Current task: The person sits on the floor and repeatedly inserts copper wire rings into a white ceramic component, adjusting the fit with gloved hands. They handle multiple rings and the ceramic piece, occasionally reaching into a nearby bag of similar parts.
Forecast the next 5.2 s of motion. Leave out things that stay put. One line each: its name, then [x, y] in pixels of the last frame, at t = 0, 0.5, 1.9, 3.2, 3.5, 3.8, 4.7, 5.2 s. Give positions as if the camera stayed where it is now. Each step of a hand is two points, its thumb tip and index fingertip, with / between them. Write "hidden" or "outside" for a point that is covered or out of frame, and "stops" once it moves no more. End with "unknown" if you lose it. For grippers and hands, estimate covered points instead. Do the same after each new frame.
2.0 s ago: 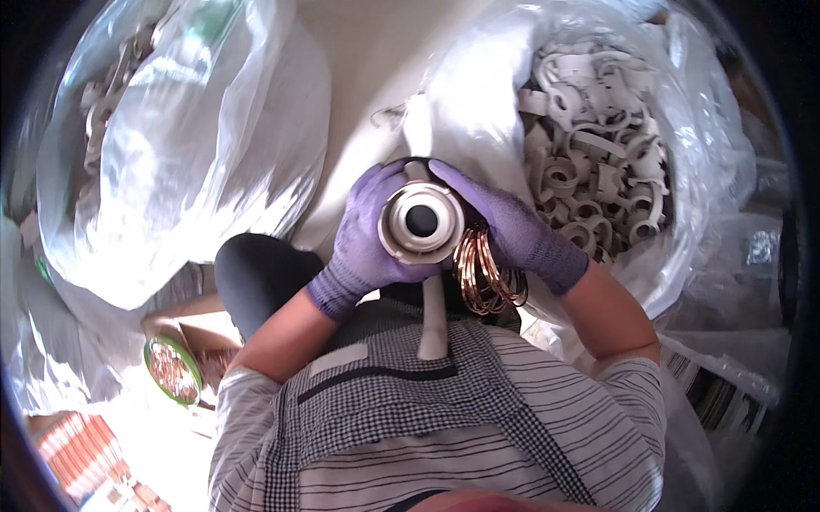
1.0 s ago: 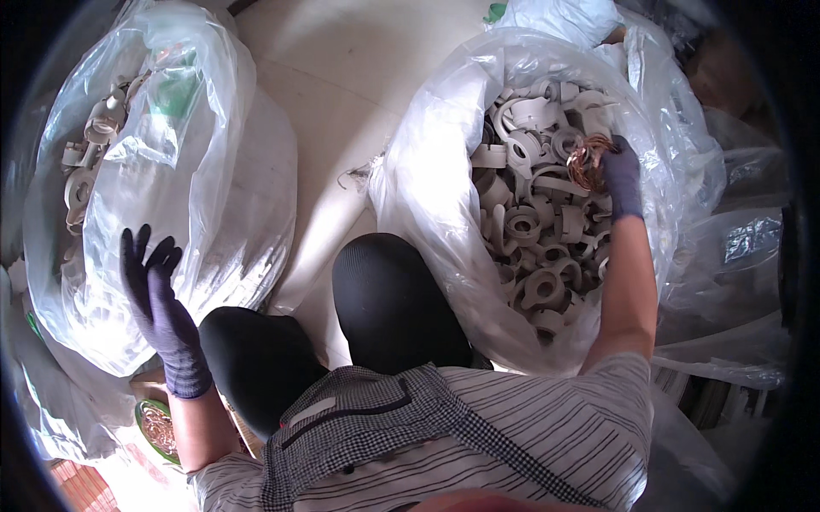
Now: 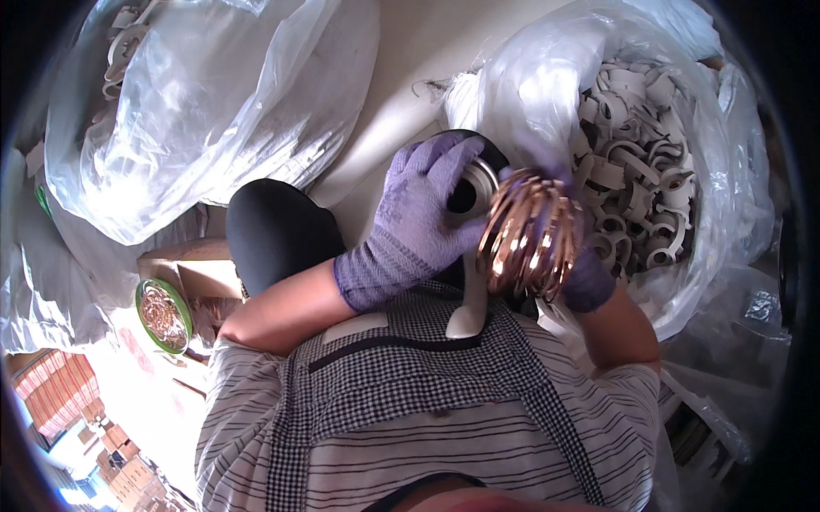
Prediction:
white ring-shaped part with curved handle: [464, 192] [494, 193] [485, 200] [498, 185] [491, 184] [491, 184] [469, 197] [470, 202]
bunch of copper rings: [528, 236] [539, 238] [595, 298] [591, 307] [600, 311] [605, 297] [529, 271] [525, 281]
single copper ring: hidden hidden [504, 187] [532, 183] [512, 209] [487, 289] [477, 204] [472, 203]
left hand: [489, 217]/[477, 145] [494, 222]/[499, 200] [431, 161]/[461, 162] [494, 255]/[515, 213] [512, 296]/[523, 206] [497, 247]/[505, 218] [456, 185]/[458, 161] [457, 178]/[474, 149]
right hand: [538, 203]/[508, 166] [541, 192]/[533, 153] [624, 234]/[579, 238] [555, 235]/[540, 227] [576, 257]/[543, 239] [550, 224]/[532, 198] [503, 212]/[515, 165] [512, 233]/[519, 185]

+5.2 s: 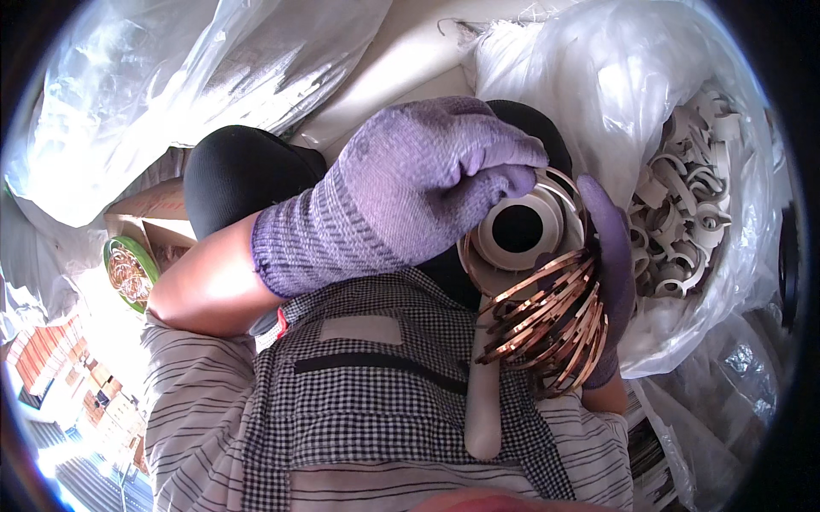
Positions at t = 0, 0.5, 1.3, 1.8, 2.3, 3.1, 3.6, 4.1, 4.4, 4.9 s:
white ring-shaped part with curved handle: [519, 229] [520, 231] [522, 232] [521, 231] [529, 227] [521, 196] [530, 360] [391, 476] [528, 457] [518, 396]
bunch of copper rings: [548, 320] [549, 329] [562, 315] [556, 312] [566, 297] [655, 224] [668, 220] [647, 236] [555, 409] [533, 401]
single copper ring: [523, 233] [522, 238] [525, 237] [520, 233] [528, 223] [504, 183] [480, 239] [373, 352] [511, 344] [507, 332]
left hand: [509, 189]/[543, 154] [477, 226]/[531, 168] [476, 284]/[541, 165] [468, 270]/[533, 160] [483, 264]/[540, 146] [491, 241]/[509, 112] [293, 357]/[497, 113] [307, 333]/[502, 268] [402, 411]/[558, 237] [501, 398]/[558, 241]
right hand: [549, 259]/[569, 196] [542, 269]/[560, 204] [553, 250]/[563, 191] [534, 270]/[572, 193] [540, 246]/[566, 162] [655, 200]/[659, 178] [684, 212]/[688, 194] [676, 235]/[674, 214] [594, 354]/[631, 323] [549, 344]/[570, 342]

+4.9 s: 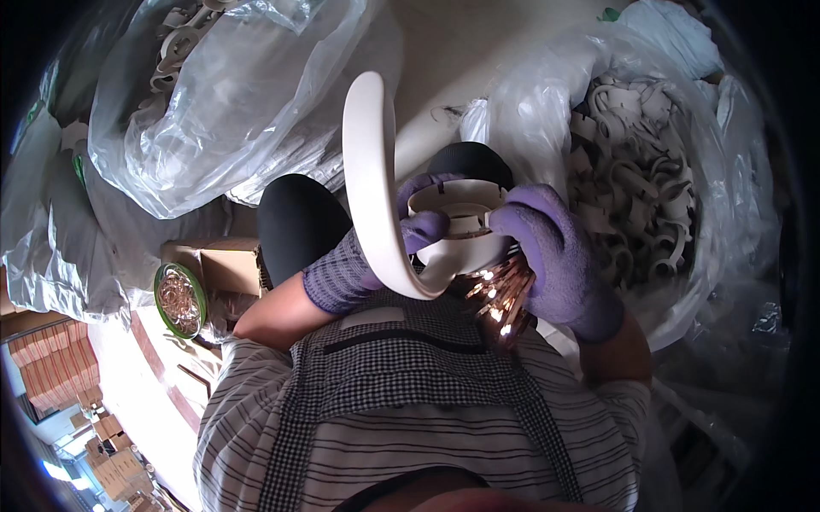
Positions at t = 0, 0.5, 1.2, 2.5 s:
white ring-shaped part with curved handle: [457, 228] [351, 151] [176, 40] [203, 53]
white ring-shaped part with curved handle: hidden hidden [643, 210] [500, 217]
bunch of copper rings: [502, 292] [588, 216] [662, 253] [526, 240]
single copper ring: [457, 225] [334, 146] [180, 38] hidden
left hand: [444, 222]/[483, 186] [326, 160]/[336, 132] [160, 65]/[147, 63] [469, 223]/[489, 207]
right hand: [503, 253]/[491, 213] [604, 208]/[601, 190] [668, 229]/[665, 217] [517, 188]/[512, 166]

